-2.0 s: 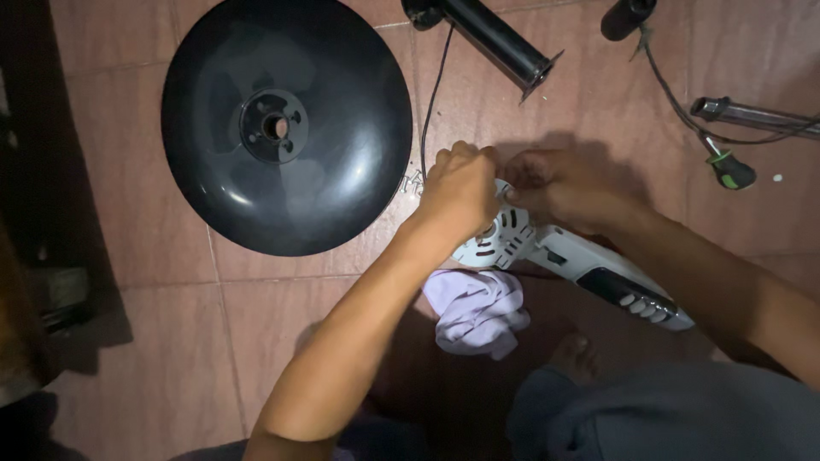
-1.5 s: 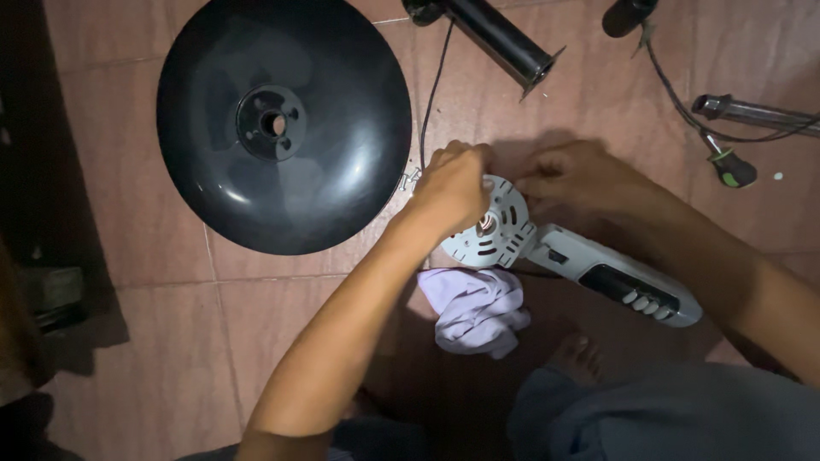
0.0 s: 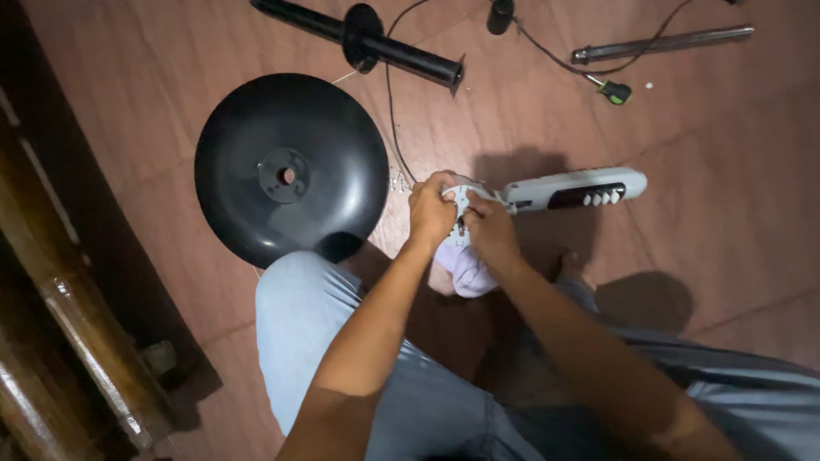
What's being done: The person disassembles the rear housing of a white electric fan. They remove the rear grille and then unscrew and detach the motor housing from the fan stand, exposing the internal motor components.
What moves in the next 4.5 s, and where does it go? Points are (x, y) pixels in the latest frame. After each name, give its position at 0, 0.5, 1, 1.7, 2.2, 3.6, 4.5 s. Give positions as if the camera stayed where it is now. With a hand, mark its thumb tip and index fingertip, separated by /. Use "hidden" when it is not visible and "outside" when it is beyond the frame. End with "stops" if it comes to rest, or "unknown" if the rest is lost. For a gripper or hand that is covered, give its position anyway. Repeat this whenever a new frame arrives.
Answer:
white fan motor head with control column: (515, 199) (512, 198) (513, 199) (504, 186) (499, 174) (492, 164) (493, 169)
left hand: (449, 195)/(451, 182) (448, 197)/(451, 182) (452, 201)/(454, 187) (455, 216)/(454, 195) (461, 220)/(463, 199) (467, 204)/(462, 194) (462, 208)/(462, 196)
right hand: (468, 213)/(466, 195) (466, 207)/(458, 196) (468, 200)/(468, 198) (473, 200)/(478, 200) stops

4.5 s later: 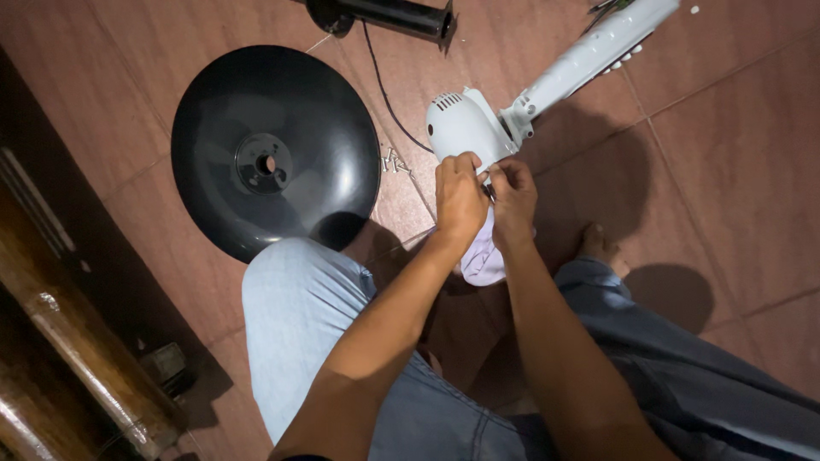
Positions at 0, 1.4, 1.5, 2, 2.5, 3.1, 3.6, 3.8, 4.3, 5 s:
right hand: (493, 168)/(495, 166) (492, 186)/(492, 178) (493, 183)/(494, 176) (489, 175)/(490, 170) stops

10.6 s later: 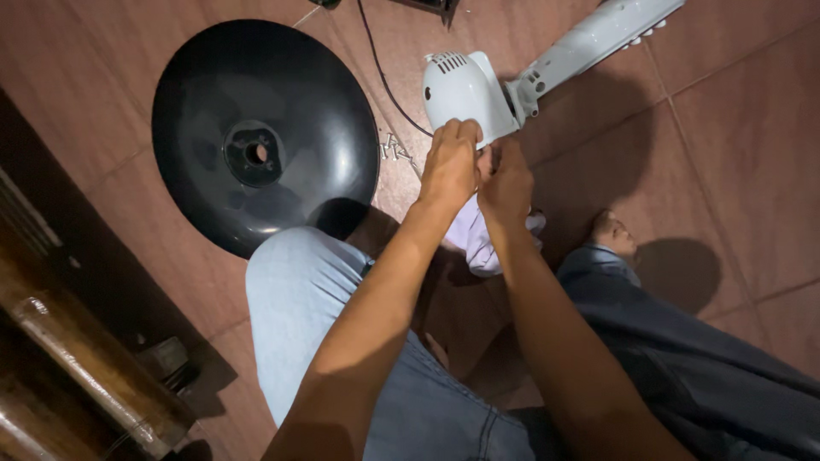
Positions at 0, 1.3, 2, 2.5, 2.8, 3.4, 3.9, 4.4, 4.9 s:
right hand: (485, 149)/(494, 147) (478, 168)/(475, 152) (493, 147)/(488, 146) (495, 145)/(491, 144) (496, 145)/(491, 147) (492, 144)/(483, 147) (494, 142)/(486, 149) (495, 141)/(488, 145) (502, 148)/(503, 143)

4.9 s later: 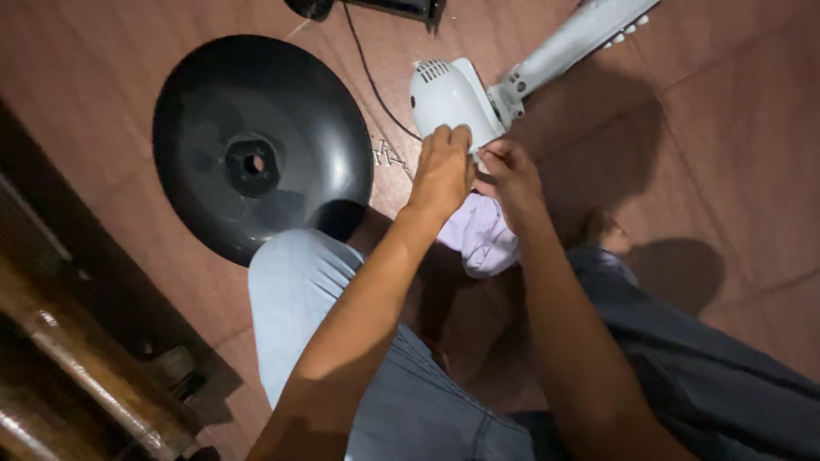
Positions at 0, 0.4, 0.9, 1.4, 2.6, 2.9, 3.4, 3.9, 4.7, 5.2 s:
white fan motor head with control column: (501, 100) (506, 102) (505, 96) (497, 97) (505, 94) (501, 89) (488, 80) (479, 84) (475, 92) (464, 98)
left hand: (467, 162)/(468, 139) (462, 169)/(475, 137) (469, 168)/(467, 126) (446, 128)/(454, 103) (449, 144)/(437, 152) (437, 127)/(424, 131) (405, 93)/(405, 84) (404, 92)/(402, 82) (404, 86)/(406, 70) (406, 86)/(410, 68)
right hand: (487, 156)/(488, 151) (500, 148)/(512, 136) (513, 130)/(499, 144) (497, 127)/(491, 133) (507, 111)/(505, 122) (493, 99)/(506, 120) (490, 111)/(486, 87) (479, 82)/(469, 61) (447, 57)/(450, 61) (436, 27)/(444, 46)

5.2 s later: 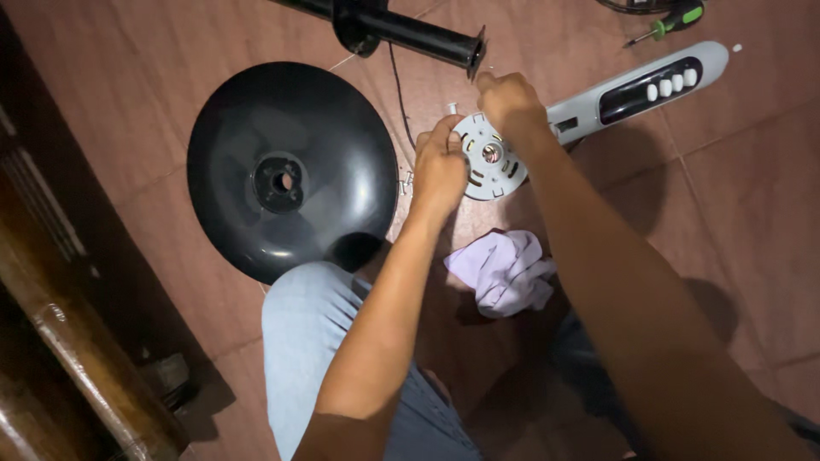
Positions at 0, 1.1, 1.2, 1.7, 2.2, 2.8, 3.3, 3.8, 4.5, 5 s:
left hand: (455, 133)/(459, 116) (448, 124)/(456, 110) (448, 127)/(457, 115) (439, 131)/(440, 127) (438, 129)/(444, 126) (442, 127)/(442, 120) (449, 133)/(441, 124) (483, 106)/(473, 104) (475, 96)/(469, 101) (475, 89)/(466, 99)
right hand: (486, 80)/(488, 98) (529, 144)/(515, 121) (526, 141)/(510, 120) (518, 126)/(506, 121) (515, 124)/(509, 116) (523, 138)/(520, 119) (523, 137)/(517, 119) (522, 130)/(516, 116) (520, 133)/(515, 128) (508, 129)/(513, 128)

